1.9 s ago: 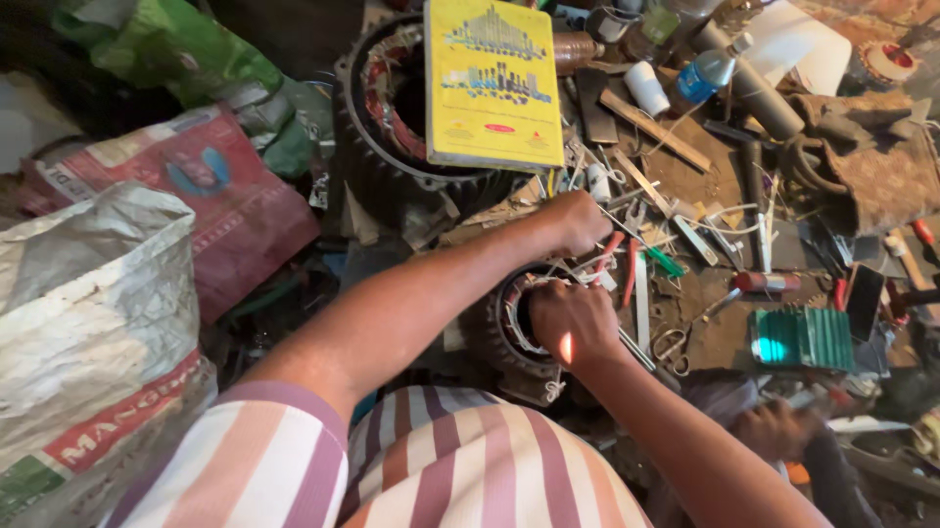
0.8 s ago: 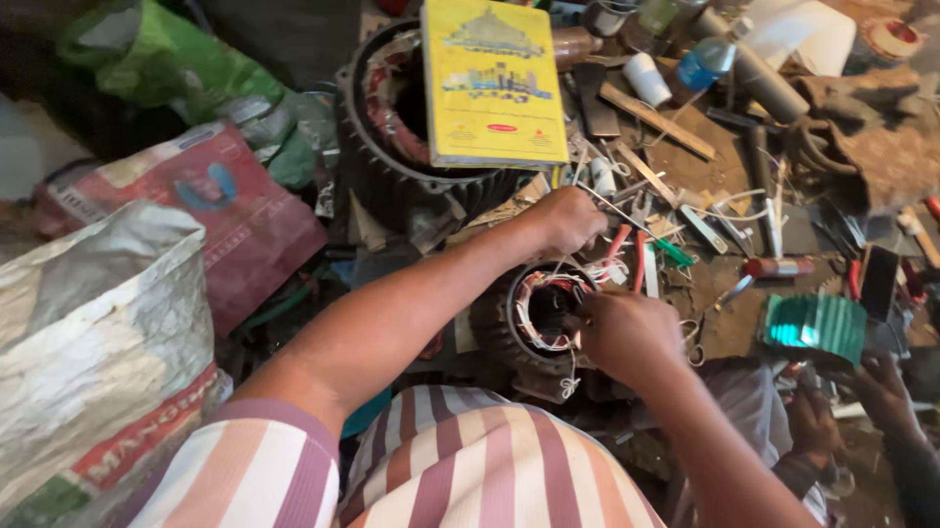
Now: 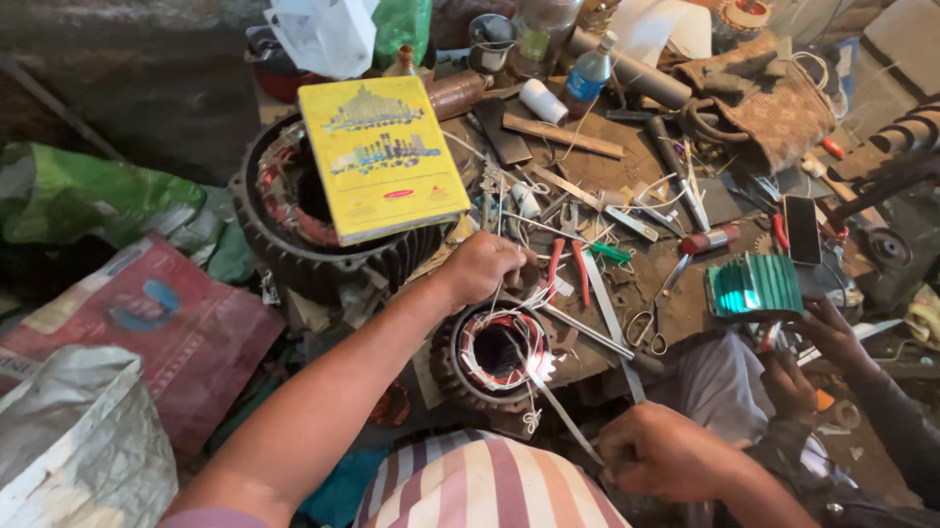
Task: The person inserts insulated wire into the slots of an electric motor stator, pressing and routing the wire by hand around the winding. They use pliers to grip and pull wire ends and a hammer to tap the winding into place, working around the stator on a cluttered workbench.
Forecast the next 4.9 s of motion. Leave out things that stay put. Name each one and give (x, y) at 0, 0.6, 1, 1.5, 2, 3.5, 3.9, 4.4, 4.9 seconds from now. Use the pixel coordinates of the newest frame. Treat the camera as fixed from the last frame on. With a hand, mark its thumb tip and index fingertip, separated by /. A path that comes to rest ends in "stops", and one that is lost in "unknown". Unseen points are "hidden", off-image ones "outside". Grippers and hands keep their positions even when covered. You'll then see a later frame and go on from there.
white lacing cord: (546, 389) (479, 286) (502, 263) (465, 246) (504, 273) (521, 286) (493, 276) (494, 308) (509, 372)
left hand: (520, 258)/(530, 271) (493, 260)/(485, 281) (488, 270)/(492, 285) (446, 276)/(448, 303) (474, 289)/(475, 318) (482, 312)/(479, 338) (474, 298)/(475, 326) (492, 282)/(491, 304) (497, 268)/(498, 294)
right hand: (616, 482)/(620, 465) (479, 265)/(475, 250) (513, 262)/(512, 264) (498, 195)/(504, 213) (527, 263)/(532, 260) (552, 259)/(547, 273) (515, 232)/(506, 203) (492, 350)/(495, 355) (597, 482)/(587, 455)

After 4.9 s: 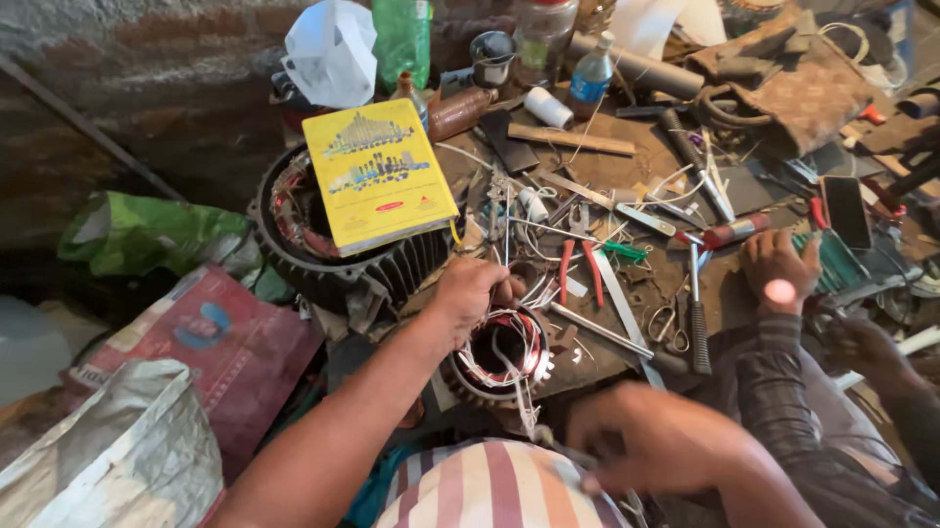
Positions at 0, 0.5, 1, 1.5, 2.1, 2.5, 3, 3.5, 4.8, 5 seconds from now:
white lacing cord: (514, 374) (512, 347) (509, 342) (511, 348) (512, 351) (515, 357) (512, 313) (523, 351) (489, 328) (489, 328)
bunch of white lead wires: (540, 293) (540, 293) (540, 293) (540, 293) (540, 293) (540, 293) (540, 293) (540, 293) (540, 293) (543, 329)
left hand: (504, 273)/(506, 298) (511, 268)/(510, 286) (484, 315)/(478, 307) (489, 331)/(496, 317) (481, 334)/(498, 312) (483, 329)/(497, 309) (487, 325)/(494, 309) (489, 315)/(490, 302) (536, 363)/(522, 363) (554, 291)/(540, 301)
right hand: (599, 482)/(590, 455) (500, 313)/(499, 302) (504, 304)/(514, 300) (503, 295)/(513, 289) (506, 328)/(506, 309) (504, 328)/(507, 309) (515, 353)/(518, 354) (546, 399)/(536, 394) (602, 343)/(611, 319) (605, 347)/(607, 327)

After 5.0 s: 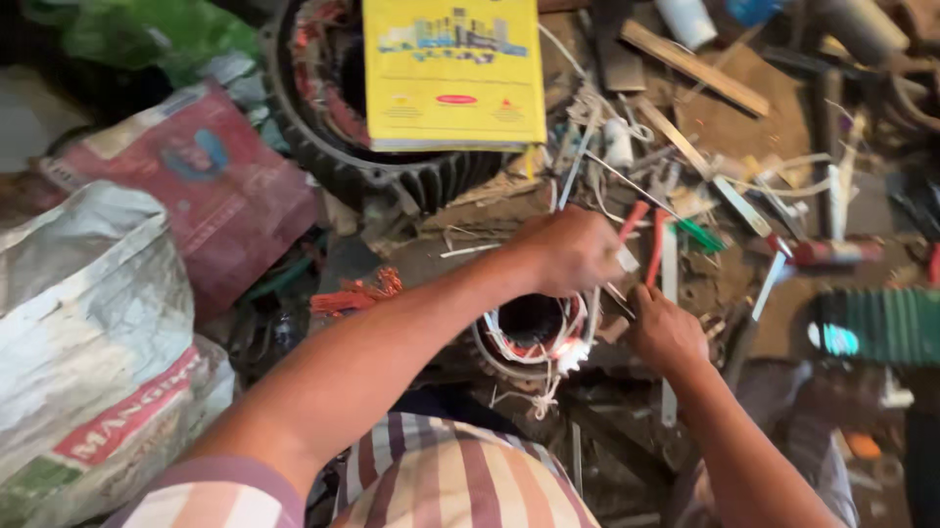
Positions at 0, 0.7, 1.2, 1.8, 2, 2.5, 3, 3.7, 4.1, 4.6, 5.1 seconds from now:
red-headed hammer with steel handle: (617, 298) (684, 221) (663, 319) (635, 342) (627, 355) (634, 338) (609, 293) (631, 342) (616, 303) (690, 263) (696, 348)
bunch of white lead wires: (587, 301) (603, 270) (616, 272) (625, 260) (621, 263) (621, 263) (614, 261) (616, 263) (620, 256) (650, 253) (680, 253)
left hand: (615, 261)/(592, 263) (632, 250)/(614, 247) (652, 228)/(632, 229) (666, 209)/(635, 222) (668, 210)/(638, 222) (658, 210)/(633, 213) (645, 217)/(625, 220) (645, 211)/(617, 215) (652, 205)/(623, 215) (675, 194)/(652, 209) (699, 198)/(684, 199)
right hand: (629, 322)/(640, 303) (699, 254)/(702, 235) (736, 348)/(643, 327) (690, 361)/(611, 330) (707, 383)/(613, 339) (752, 407)/(627, 331) (675, 310)/(595, 331) (731, 366)/(630, 330) (713, 327)/(641, 285) (694, 287)/(706, 260) (694, 257)/(702, 259)

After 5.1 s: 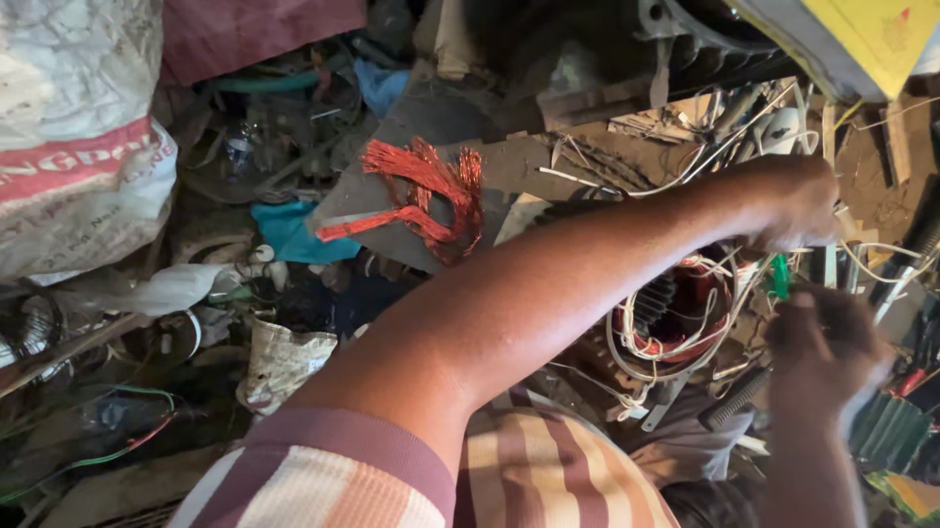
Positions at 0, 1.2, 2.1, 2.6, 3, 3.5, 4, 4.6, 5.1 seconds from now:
white lacing cord: (705, 311) (705, 311) (677, 329) (679, 321) (683, 333) (682, 315) (673, 292) (664, 268) (656, 243)
bunch of white lead wires: (745, 279) (740, 305) (751, 276) stops
left hand: (801, 236)/(781, 229) (837, 272)/(807, 262) (653, 375)/(638, 363) (658, 370)/(638, 360) (647, 377)/(643, 359) (672, 373)/(671, 356) (627, 373)/(654, 358) (622, 325)/(637, 314) (614, 266)/(610, 246)
right hand: (789, 298)/(790, 302) (801, 311)/(826, 281) (713, 308)/(734, 322) (708, 307)/(717, 313) (706, 293)/(716, 295) (696, 325)/(689, 291) (622, 311)/(637, 307) (618, 298)/(630, 294) (616, 291)/(633, 275)

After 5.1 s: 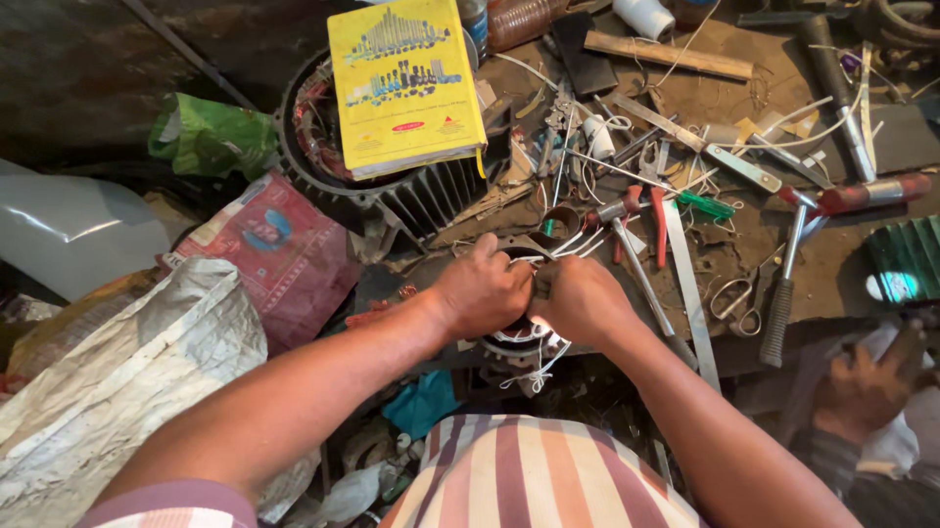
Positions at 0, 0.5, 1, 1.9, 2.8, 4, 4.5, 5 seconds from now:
white lacing cord: (532, 264) (534, 267) (526, 277) (536, 283) (556, 255) (557, 264) (551, 307) (551, 307)
left hand: (516, 295)/(508, 286) (516, 299)/(505, 295) (506, 307)/(522, 285) (507, 275)/(525, 257) (518, 261)/(539, 260) (520, 275)/(531, 264) (512, 282)/(530, 264) (513, 286)/(523, 262)
right hand: (534, 309)/(542, 291) (534, 319)/(543, 303) (531, 315)/(539, 309) (533, 306)/(546, 293) (555, 283)/(558, 290) (536, 310)/(536, 301) (663, 242)/(694, 231) (691, 209)/(711, 212)

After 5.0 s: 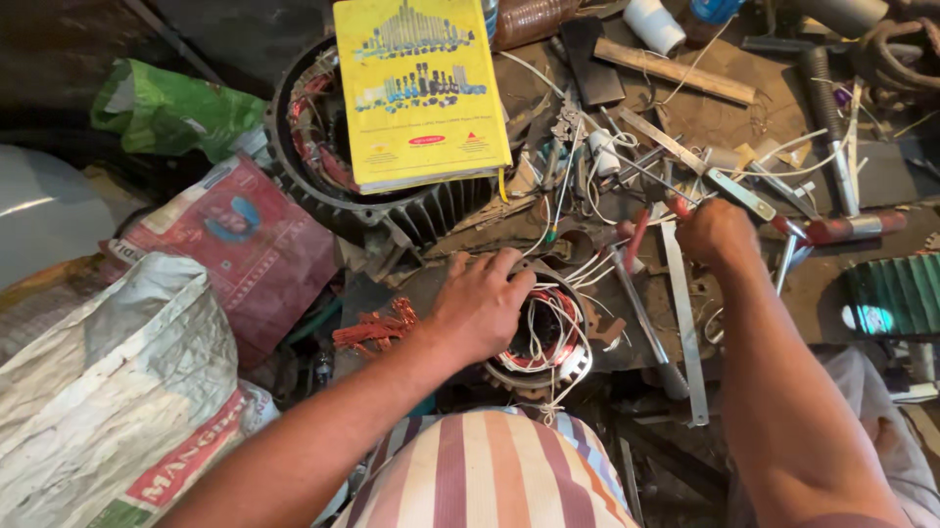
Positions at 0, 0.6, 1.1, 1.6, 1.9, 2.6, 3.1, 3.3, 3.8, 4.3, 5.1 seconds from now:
red-handled pliers: (664, 213) (775, 152) (870, 271) (807, 408) (694, 495) (537, 410) (528, 399) (530, 390) (534, 388) (691, 328) hidden
white lacing cord: (540, 323) (540, 323) (551, 323) (561, 325) (556, 311) (548, 287) (553, 287) (553, 287) (553, 289) (565, 322) hidden
green-handled screwdriver: (701, 224) (727, 229) (693, 255) stops
left hand: (515, 305)/(525, 280) (554, 299)/(529, 277) (537, 305)/(529, 277) (558, 297)/(558, 297) (618, 265)/(626, 253) (520, 281)/(517, 280) (522, 282)/(523, 283) (525, 285)/(527, 287) (531, 291)/(532, 285) (540, 293)/(545, 291) (575, 284)/(570, 286)
right hand: (683, 228)/(699, 231) (763, 189)/(763, 160) (853, 273)/(819, 263) (772, 386)/(746, 387) (683, 509)/(640, 430) (549, 426)/(525, 379) (548, 417)/(534, 382) (545, 408)/(533, 388) (545, 403)/(532, 391) (692, 356)/(692, 341) (598, 320)/(620, 296)

